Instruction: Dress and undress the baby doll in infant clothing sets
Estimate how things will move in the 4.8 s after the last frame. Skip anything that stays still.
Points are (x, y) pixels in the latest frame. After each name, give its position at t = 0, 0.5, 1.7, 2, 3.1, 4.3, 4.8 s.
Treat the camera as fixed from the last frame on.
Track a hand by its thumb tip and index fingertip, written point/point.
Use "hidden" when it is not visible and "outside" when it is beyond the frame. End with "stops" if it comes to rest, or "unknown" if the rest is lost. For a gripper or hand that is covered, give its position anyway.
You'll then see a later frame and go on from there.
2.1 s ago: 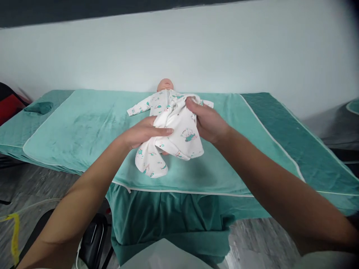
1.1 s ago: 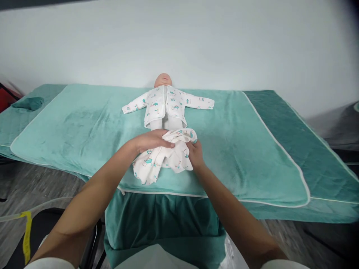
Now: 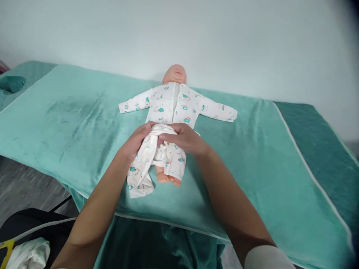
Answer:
white printed baby pants: (156, 155) (157, 152) (159, 158) (158, 159) (168, 158) (169, 173) (163, 184)
left hand: (152, 123)/(161, 128) (156, 131)/(161, 129) (160, 140)/(156, 134) (157, 138)/(152, 134) (164, 156)/(162, 148) (163, 169)/(159, 162) (154, 186)/(153, 180)
right hand: (158, 134)/(160, 141) (173, 125)/(170, 137) (159, 140)/(161, 136) (158, 153)/(159, 148) (165, 140)/(164, 139) (167, 154)/(164, 156) (163, 166)/(165, 168)

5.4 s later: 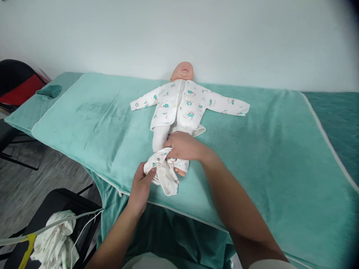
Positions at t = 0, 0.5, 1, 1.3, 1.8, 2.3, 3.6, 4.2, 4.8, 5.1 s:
white printed baby pants: (166, 169) (167, 163) (162, 155) (164, 150) (162, 146) (164, 147) (165, 147) (169, 149) stops
left hand: (156, 165)/(155, 168) (149, 151)/(150, 152) (145, 136)/(149, 142) (146, 124)/(147, 137) (148, 114)/(146, 129) (146, 152)/(150, 162) (150, 145)/(149, 147) (162, 124)/(164, 116) (165, 115)/(165, 118) (134, 111)/(135, 115)
right hand: (165, 155)/(173, 156) (163, 152)/(167, 151) (164, 147)/(167, 145) (166, 144)/(165, 142) (166, 138)/(164, 137) (167, 136)/(166, 137) (164, 137)/(165, 135) (181, 124)/(185, 120) (180, 119)/(185, 124) (232, 111)/(233, 119)

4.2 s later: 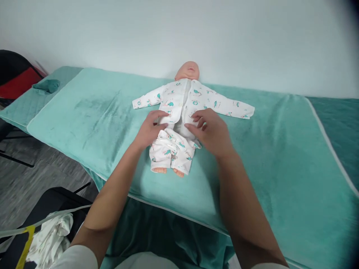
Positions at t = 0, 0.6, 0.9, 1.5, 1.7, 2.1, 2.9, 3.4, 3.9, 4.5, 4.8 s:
left hand: (166, 125)/(168, 116) (169, 116)/(169, 118) (136, 109)/(136, 114) (141, 107)/(141, 107) (145, 100)/(146, 106) (142, 99)/(142, 104) (137, 101)/(137, 105) (138, 104)/(136, 104) (132, 111)/(134, 103) (158, 120)/(160, 122) (160, 121)/(158, 123)
right hand: (186, 125)/(190, 121) (185, 120)/(190, 125) (239, 114)/(240, 122) (211, 116)/(208, 117) (199, 119)/(200, 116) (197, 119)/(201, 113) (199, 119)/(201, 111) (199, 119)/(200, 111) (206, 114)/(204, 103) (213, 102)/(210, 92) (203, 105)/(201, 105)

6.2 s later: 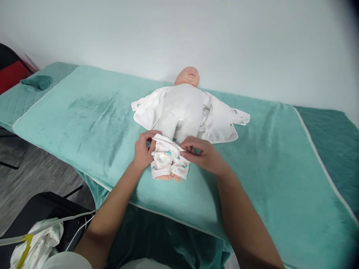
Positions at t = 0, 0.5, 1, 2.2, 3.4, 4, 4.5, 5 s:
white printed baby pants: (169, 157) (168, 159) (175, 156) (176, 151) (177, 149) (177, 146) (177, 146) (178, 143)
left hand: (156, 139)/(153, 138) (157, 144)/(160, 139) (158, 142)/(155, 141) (161, 134)/(156, 141) (161, 142)/(163, 131) (159, 122)/(157, 122) (157, 123)/(155, 120) (162, 118)/(162, 118)
right hand: (179, 153)/(181, 154) (176, 155)/(175, 157) (200, 136)/(202, 138) (198, 128)/(200, 133) (190, 139)/(190, 132) (200, 126)/(201, 125) (202, 125)/(203, 125) (204, 120)/(204, 119)

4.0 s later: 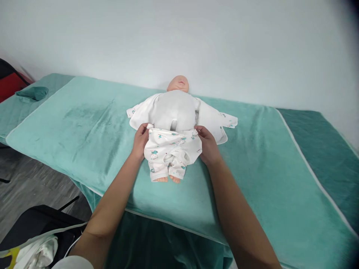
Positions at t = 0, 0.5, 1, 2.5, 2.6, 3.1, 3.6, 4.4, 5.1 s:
white printed baby pants: (171, 151) (171, 150) (172, 148) (172, 143) (172, 143) (171, 144) (173, 143) (169, 140) (169, 141)
left hand: (153, 129)/(151, 128) (151, 130)/(149, 127) (155, 125)/(156, 125) (159, 105)/(157, 111) (158, 105)/(156, 112) (159, 122)/(160, 117) (160, 127)/(163, 121) (159, 124)/(160, 117) (157, 123)/(159, 118)
right hand: (191, 131)/(192, 130) (193, 130)/(194, 130) (195, 125)/(195, 125) (188, 106)/(190, 109) (188, 106)/(190, 108) (191, 119)/(194, 114) (192, 123)/(193, 129) (189, 122)/(190, 123) (187, 122)/(189, 123)

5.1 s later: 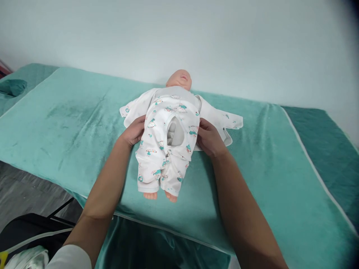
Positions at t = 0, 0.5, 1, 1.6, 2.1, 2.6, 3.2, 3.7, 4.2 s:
white printed baby pants: (169, 146) (169, 144) (168, 141) (166, 147) (166, 146) (166, 145) (167, 139) stops
left hand: (155, 125)/(157, 119) (155, 112)/(157, 117) unknown
right hand: (190, 125)/(192, 125) (187, 124)/(187, 123) (187, 120)/(193, 120) (188, 116)/(192, 116) (188, 102)/(194, 107) (183, 105)/(188, 107) (183, 92)/(188, 97) (185, 91)/(190, 99) (187, 98)/(180, 97)

